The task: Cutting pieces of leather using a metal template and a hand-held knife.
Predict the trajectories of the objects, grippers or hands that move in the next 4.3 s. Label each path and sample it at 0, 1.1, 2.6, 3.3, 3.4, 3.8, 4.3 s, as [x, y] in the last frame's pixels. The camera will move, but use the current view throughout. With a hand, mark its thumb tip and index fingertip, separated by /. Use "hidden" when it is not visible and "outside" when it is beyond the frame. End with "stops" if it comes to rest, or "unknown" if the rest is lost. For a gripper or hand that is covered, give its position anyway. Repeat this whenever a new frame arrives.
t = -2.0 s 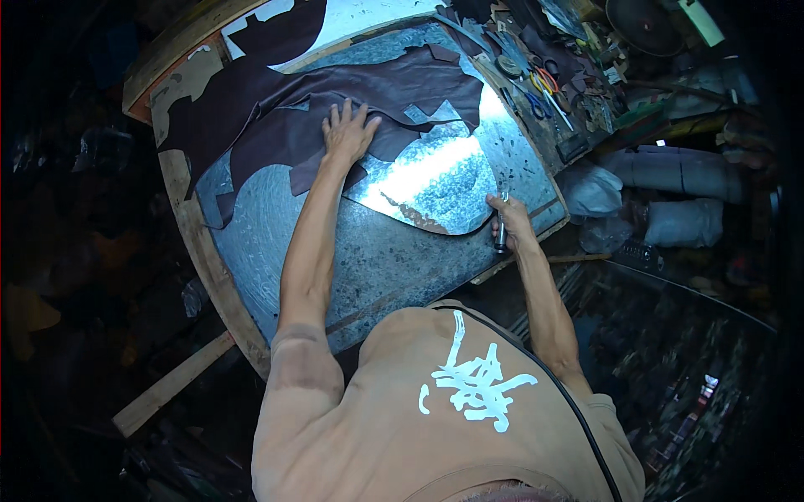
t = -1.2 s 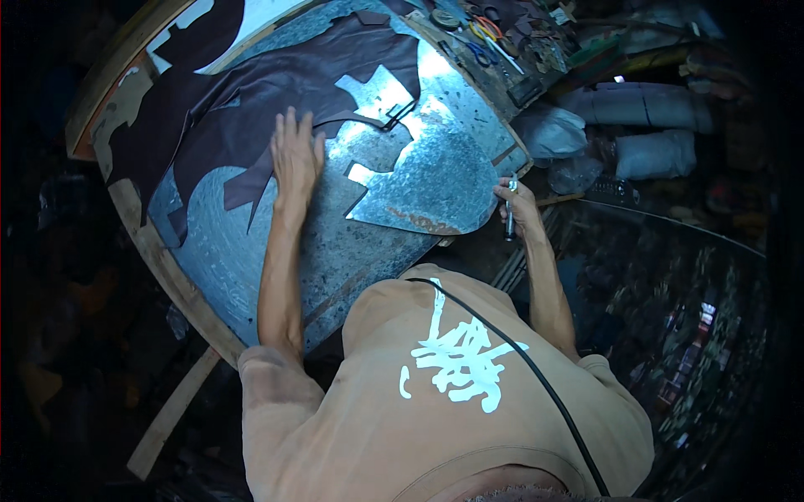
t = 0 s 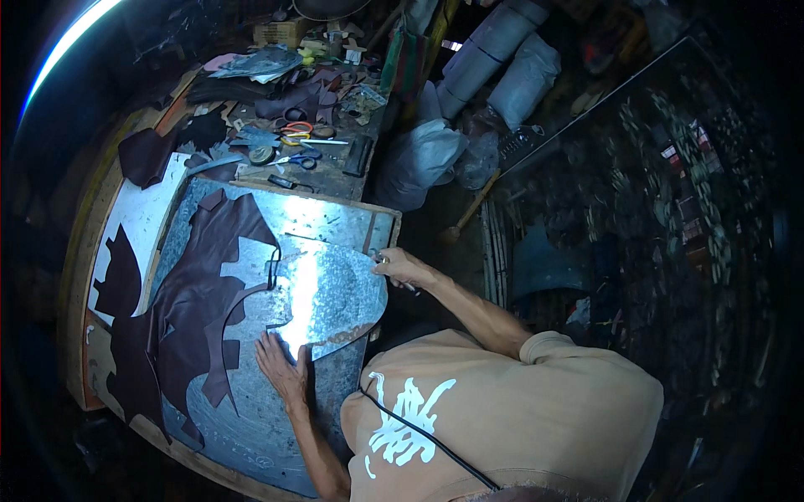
hand-held cutting knife: [397, 275] [361, 268] [402, 278] [408, 273] [410, 265] hidden hidden
tabbed brown leather cutout: hidden hidden hidden hidden [394, 284] [392, 204] [230, 163]
left hand: [304, 348]/[271, 334] [264, 354]/[244, 349] [281, 344]/[265, 337] [291, 342]/[267, 336] [292, 345]/[268, 339] [296, 341]/[269, 335] [298, 339]/[272, 334]
right hand: [371, 269]/[372, 264] [367, 278]/[363, 273] [383, 276]/[372, 262] [385, 268]/[383, 262] [391, 266]/[391, 263] [429, 166]/[418, 155] [236, 96]/[230, 95]

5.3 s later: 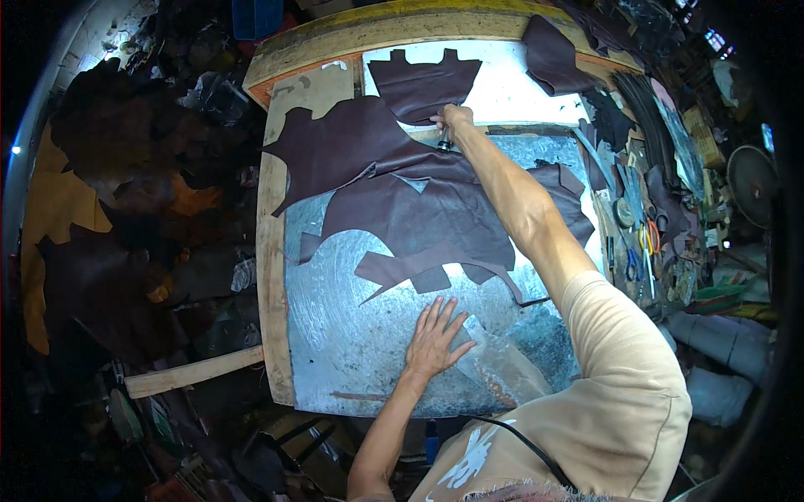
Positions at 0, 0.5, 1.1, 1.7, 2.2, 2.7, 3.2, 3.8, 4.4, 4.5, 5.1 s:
hand-held cutting knife: [446, 136] [448, 142] [433, 133] [436, 132] [445, 123] [528, 143] [580, 340] [576, 278] [561, 311] [573, 281] [562, 272]
tabbed brown leather cutout: [425, 85] [425, 85] [422, 83] [418, 86] [414, 84] [488, 98] [488, 104] [488, 113] stops
left hand: [473, 343]/[465, 313] [475, 344]/[468, 313] [473, 343]/[464, 313] [472, 343]/[463, 314] [470, 345]/[462, 316] [470, 346]/[462, 317] [468, 340]/[464, 313] [552, 269]/[554, 246] [540, 269]/[542, 253] [547, 264]/[549, 248] [546, 261]/[546, 250]
right hand: [442, 109]/[439, 111] [440, 111]/[443, 121] [435, 99]/[437, 105] [441, 102]/[442, 108] [438, 92]/[442, 100] [528, 110]/[526, 115] [573, 309]/[571, 313] [572, 278]/[570, 263] [561, 312]/[560, 297] [571, 284]/[572, 272] [561, 274]/[560, 264]

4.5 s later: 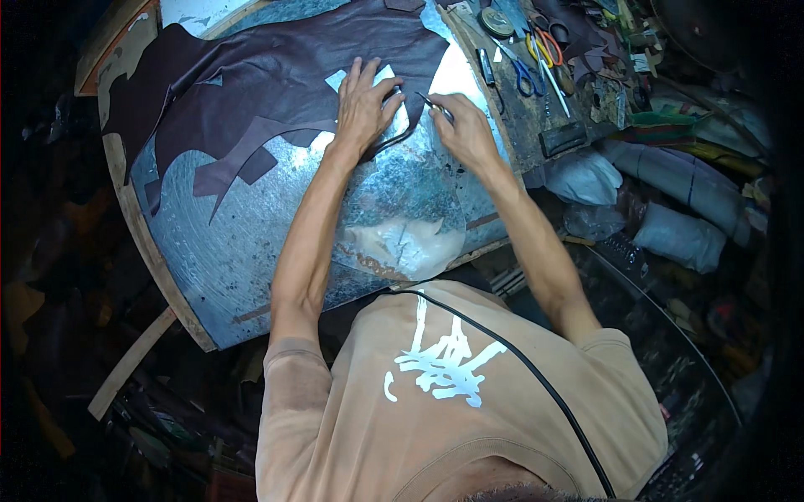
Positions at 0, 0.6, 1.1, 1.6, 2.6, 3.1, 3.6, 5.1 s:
hand-held cutting knife: [437, 108] [425, 101] [449, 121] [415, 210] [334, 210] [304, 242] [309, 244] [406, 230]
large dark brown leather hide: [264, 85] [264, 85] [264, 85] [255, 90] [253, 105] [264, 84] stops
narrow brown leather scrap: hidden hidden hidden hidden [222, 220] [221, 232] [224, 226] [358, 219]
left hand: [400, 97]/[398, 79] [401, 95]/[400, 84] [399, 96]/[395, 83] [377, 184]/[371, 166] [288, 217]/[289, 207] [290, 230]/[287, 216] [293, 227]/[303, 215] [305, 224]/[324, 200]
right hand: [435, 112]/[434, 97] [423, 104]/[419, 94] [450, 122]/[448, 111] [395, 173]/[402, 153] [338, 224]/[336, 199] [318, 248]/[309, 227] [313, 248]/[314, 231] [392, 232]/[393, 222]

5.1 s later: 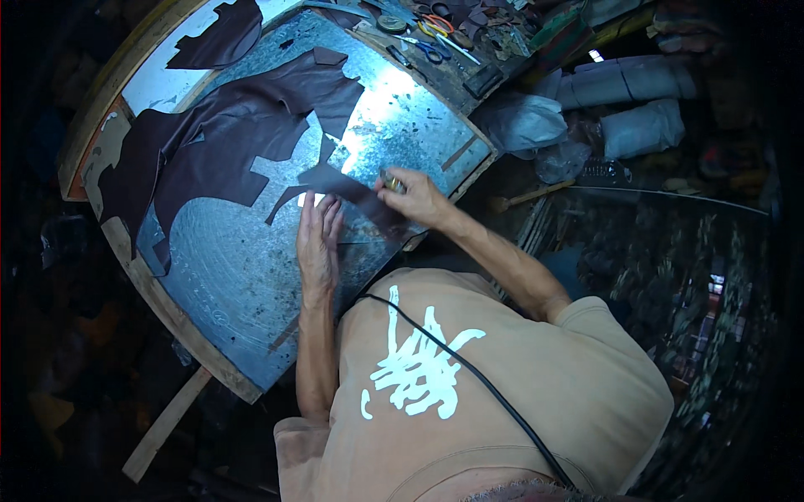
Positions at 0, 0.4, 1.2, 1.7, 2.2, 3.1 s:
hand-held cutting knife: [393, 184] [439, 45] [439, 78] [451, 79] stops
narrow brown leather scrap: [352, 195] [426, 67] [410, 51] stops
left hand: [308, 209]/[318, 193] [315, 238]/[311, 225] [295, 212]/[285, 195] [308, 153]/[293, 137] [317, 164]/[298, 147] [322, 162]/[303, 146]
right hand: [383, 194]/[381, 189] [431, 51]/[429, 44] [424, 83]/[423, 66] [385, 158]/[391, 133] [392, 152]/[400, 128] [398, 148]/[405, 127]

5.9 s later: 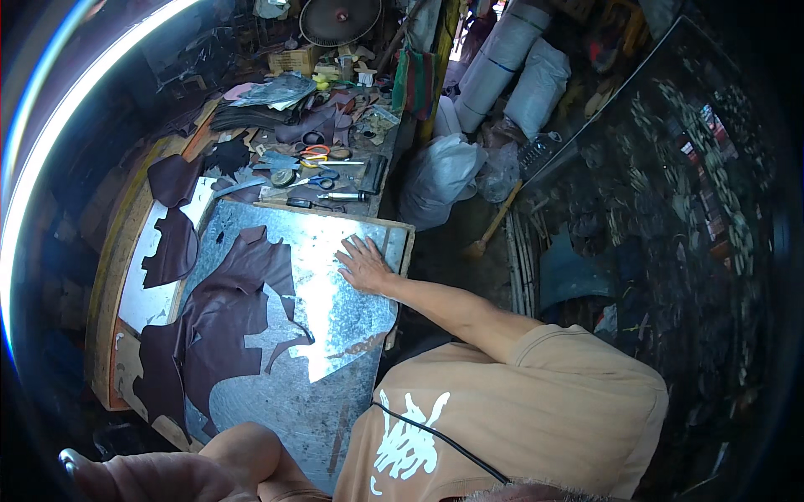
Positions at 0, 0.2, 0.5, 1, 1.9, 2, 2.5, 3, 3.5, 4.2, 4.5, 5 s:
large dark brown leather hide: [222, 320] [222, 320] [222, 320] [222, 320] [222, 320] [222, 320] [222, 320] [223, 315] [221, 308] [232, 296] stops

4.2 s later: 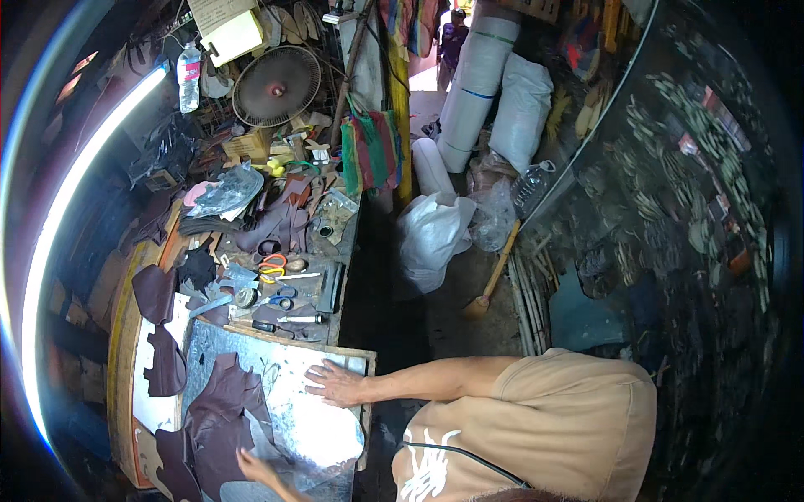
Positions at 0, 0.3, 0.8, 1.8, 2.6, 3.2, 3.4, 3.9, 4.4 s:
left hand: [240, 449]/[228, 448] outside outside outside outside outside outside outside outside

